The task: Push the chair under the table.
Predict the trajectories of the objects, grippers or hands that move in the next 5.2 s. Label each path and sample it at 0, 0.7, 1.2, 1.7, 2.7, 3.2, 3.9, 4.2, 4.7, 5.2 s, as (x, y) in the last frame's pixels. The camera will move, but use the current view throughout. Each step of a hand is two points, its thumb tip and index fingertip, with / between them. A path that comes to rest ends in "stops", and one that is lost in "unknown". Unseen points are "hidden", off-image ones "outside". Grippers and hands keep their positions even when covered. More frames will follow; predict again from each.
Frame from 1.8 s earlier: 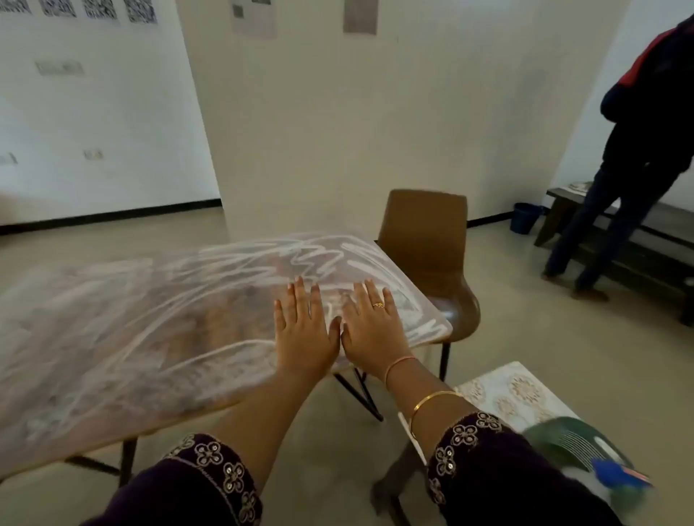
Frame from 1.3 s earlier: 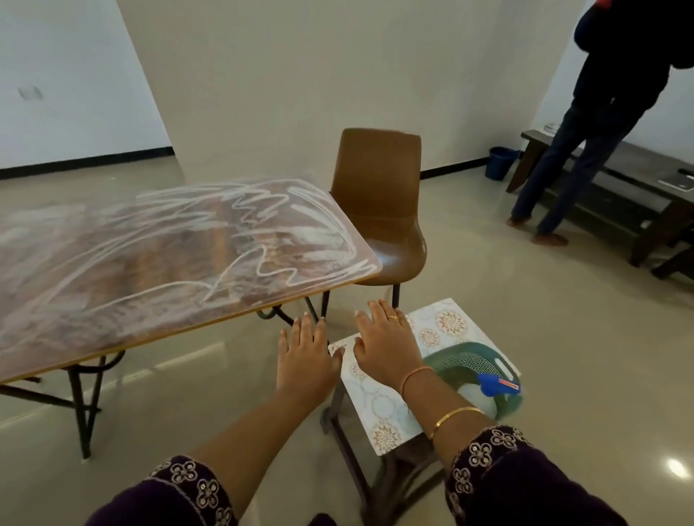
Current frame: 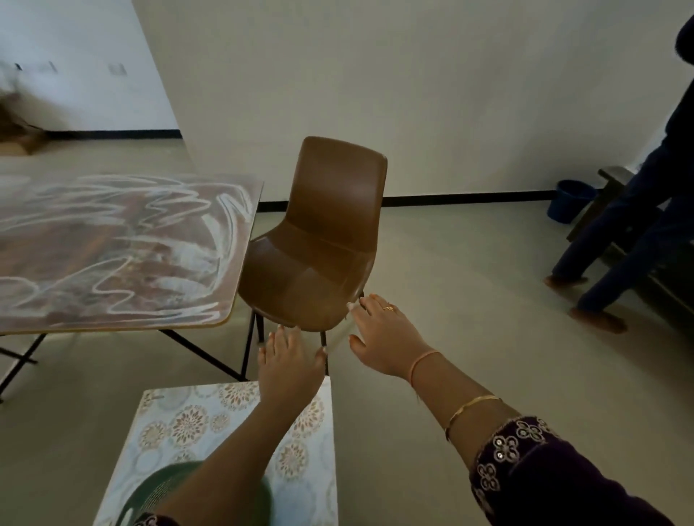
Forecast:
brown chair: (317, 239) (317, 239) (317, 239) (326, 228) (320, 239) (320, 256) (323, 270) (300, 268) (324, 258) (307, 250)
left hand: (324, 345)/(294, 322) (395, 202)/(373, 197) (406, 163)/(387, 168) (377, 164)/(374, 177) (374, 177)/(374, 187) (376, 204)/(377, 215) (367, 232)/(372, 246) (348, 244)/(350, 266) (363, 230)/(367, 241) (346, 224)/(351, 230)
right hand: (350, 330)/(349, 298) (409, 189)/(404, 187) (396, 139)/(390, 138) (353, 137)/(348, 133) (329, 148)/(330, 146) (352, 166)/(347, 169) (360, 174)/(358, 185) (344, 170)/(341, 176) (364, 175)/(361, 176) (350, 168)/(347, 171)

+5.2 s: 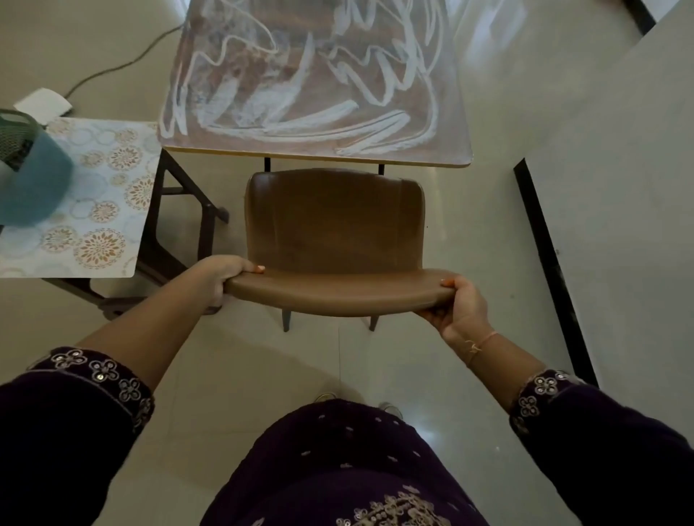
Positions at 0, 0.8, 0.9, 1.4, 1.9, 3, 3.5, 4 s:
brown chair: (334, 249) (322, 239) (322, 239) (322, 239) (322, 239) hidden hidden hidden
left hand: (265, 271)/(255, 280) (417, 262)/(395, 241) (452, 249)/(429, 228) (551, 177)/(526, 158) (547, 78)/(525, 60) outside outside outside
right hand: (438, 286)/(435, 281) (482, 264)/(479, 274) (487, 253)/(488, 258) (566, 183)/(570, 161) (557, 76)/(558, 53) outside outside outside

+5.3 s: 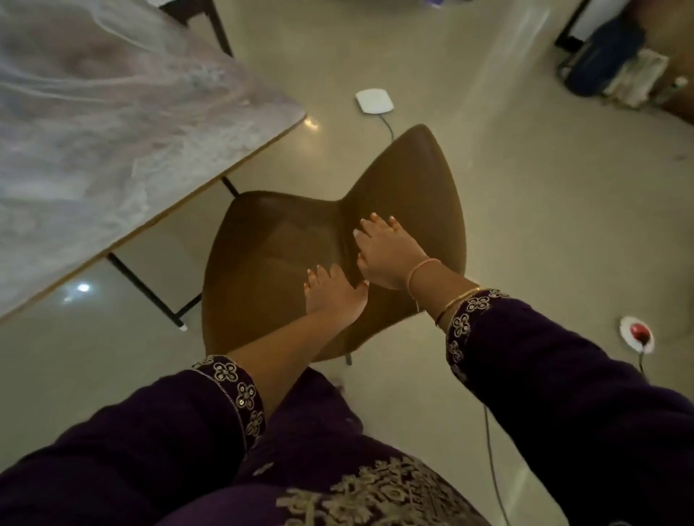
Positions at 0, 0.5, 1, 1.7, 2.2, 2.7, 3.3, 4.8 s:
brown chair: (331, 255) (331, 255) (342, 256) (352, 253) (338, 275) (315, 292) (290, 283) (275, 281)
left hand: (365, 278)/(333, 263) (343, 242)/(308, 240) (397, 269)/(369, 290) (436, 291)/(420, 295) (393, 332)/(382, 336) (325, 385)/(326, 387) (243, 374)/(243, 380) (305, 287)/(302, 300)
right hand: (358, 251)/(357, 226) (375, 204)/(370, 189) (411, 182)/(407, 181) (424, 173)/(411, 158) (416, 192)/(416, 189) (392, 223)/(404, 232) (376, 224)/(380, 230) (353, 226)/(358, 229)

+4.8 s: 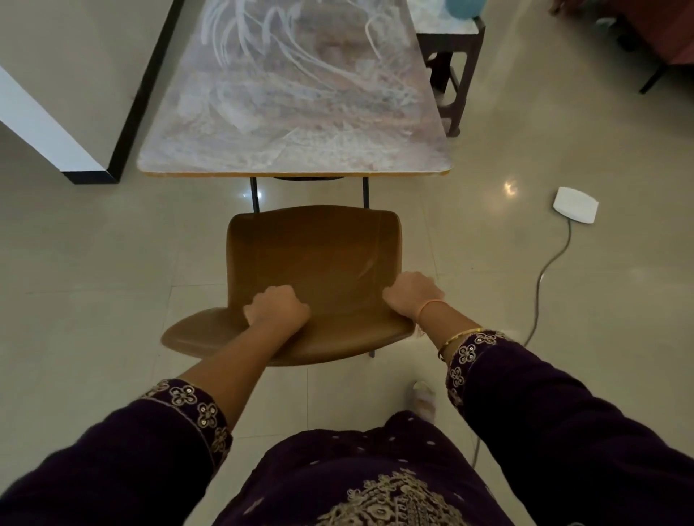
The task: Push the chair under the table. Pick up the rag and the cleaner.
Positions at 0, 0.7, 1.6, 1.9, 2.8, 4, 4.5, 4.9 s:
checkered rag: hidden hidden hidden hidden (464, 9) (464, 9) (461, 8) outside
left hand: (302, 301)/(292, 309) (458, 170)/(433, 156) (476, 50)/(461, 43) (492, 8)/(477, 4) outside outside/(467, 3) (470, 4)/(456, 5) outside
right hand: (385, 288)/(392, 295) (473, 166)/(469, 147) (488, 36)/(477, 24) outside outside outside outside outside

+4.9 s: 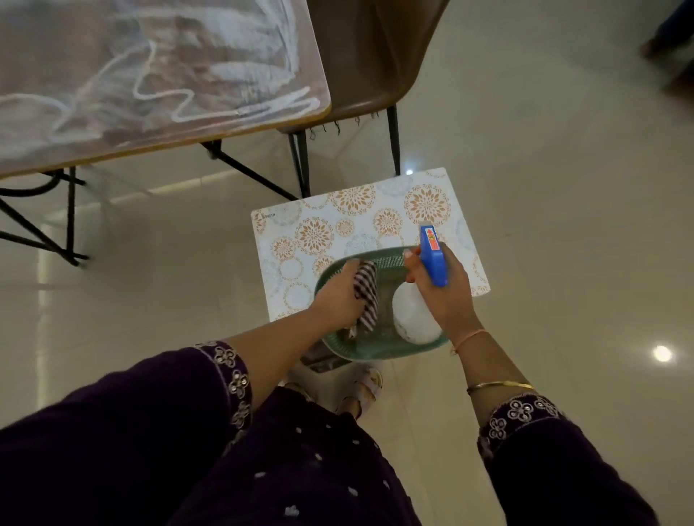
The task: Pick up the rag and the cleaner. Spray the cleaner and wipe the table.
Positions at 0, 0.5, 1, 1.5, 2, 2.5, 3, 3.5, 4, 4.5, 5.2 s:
white spray bottle with blue nozzle: (421, 298) (342, 268) (13, 207) outside outside outside outside outside (16, 70) (30, 71) (74, 77)
checkered rag: (364, 293) (232, 253) outside outside outside outside (80, 6) (140, 6) outside outside (238, 10)
left hand: (361, 298)/(359, 256) (209, 255)/(233, 235) outside outside outside outside outside outside/(7, 12) (33, 16)/(39, 28) (54, 18)/(50, 28) (110, 39)/(96, 38)
right hand: (404, 251)/(413, 261) (309, 187)/(316, 216) outside outside outside (5, 7)/(6, 4) outside outside outside outside outside

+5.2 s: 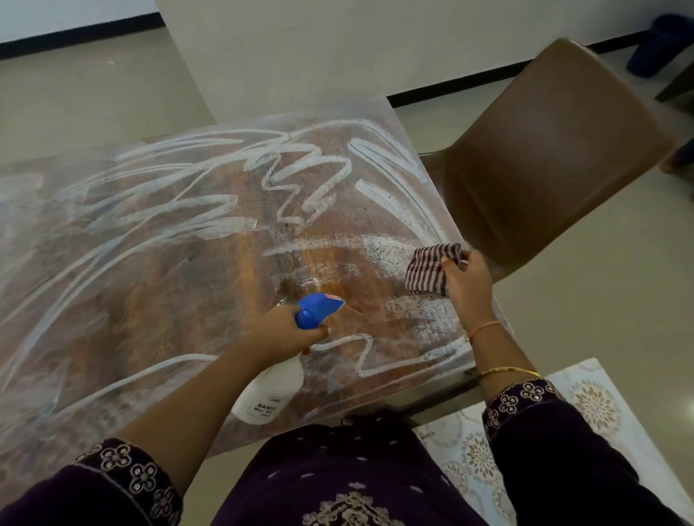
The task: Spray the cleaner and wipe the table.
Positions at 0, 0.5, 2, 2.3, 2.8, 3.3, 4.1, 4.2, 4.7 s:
white spray bottle with blue nozzle: (280, 365) (270, 367) (177, 364) (179, 370) (181, 395) (191, 403) (240, 409) (242, 404) (290, 399)
checkered rag: (432, 270) (428, 290) (350, 279) (312, 308) (379, 310) (385, 333) (317, 361) (314, 365) (390, 346)
left hand: (326, 330)/(314, 333) (309, 328)/(301, 327) (213, 321)/(210, 325) (217, 328)/(212, 331) (227, 363)/(218, 363) (243, 370)/(226, 375) (289, 372)/(278, 373) (293, 366)/(281, 367) (335, 368)/(325, 368)
right hand: (448, 255)/(451, 253) (411, 310)/(423, 286) (353, 298)/(342, 262) (289, 337)/(302, 296) (355, 332)/(375, 302) (369, 357)/(379, 322) (304, 412)/(297, 373) (303, 417)/(296, 379) (376, 383)/(374, 344)

